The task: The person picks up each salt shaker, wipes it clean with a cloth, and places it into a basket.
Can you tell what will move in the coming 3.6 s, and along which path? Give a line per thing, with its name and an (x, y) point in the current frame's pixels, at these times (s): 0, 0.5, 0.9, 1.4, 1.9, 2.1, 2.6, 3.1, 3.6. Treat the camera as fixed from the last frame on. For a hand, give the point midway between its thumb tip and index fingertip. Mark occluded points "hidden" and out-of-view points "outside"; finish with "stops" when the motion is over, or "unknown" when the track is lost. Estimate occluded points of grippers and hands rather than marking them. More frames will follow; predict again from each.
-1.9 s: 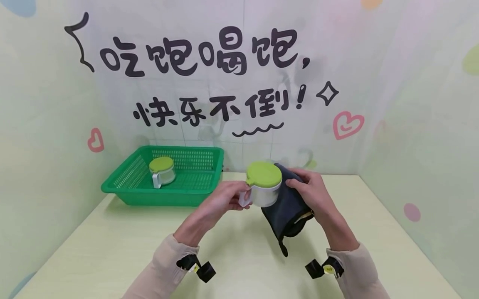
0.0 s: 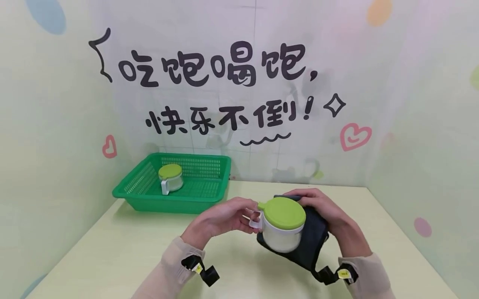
white salt shaker with green lid: (283, 224) (288, 234) (283, 224) (284, 223) (272, 204) (267, 195) (225, 158) (195, 171) hidden
dark folded cloth: (308, 237) (307, 249) (308, 236) (310, 234) (305, 221) (298, 217) (299, 216) (300, 217) hidden
left hand: (254, 213) (257, 217) (255, 211) (255, 211) (241, 197) (238, 190) (207, 163) (187, 166) unknown
right hand: (282, 200) (275, 203) (280, 200) (280, 198) (288, 192) (285, 187) (294, 184) (294, 185) unknown

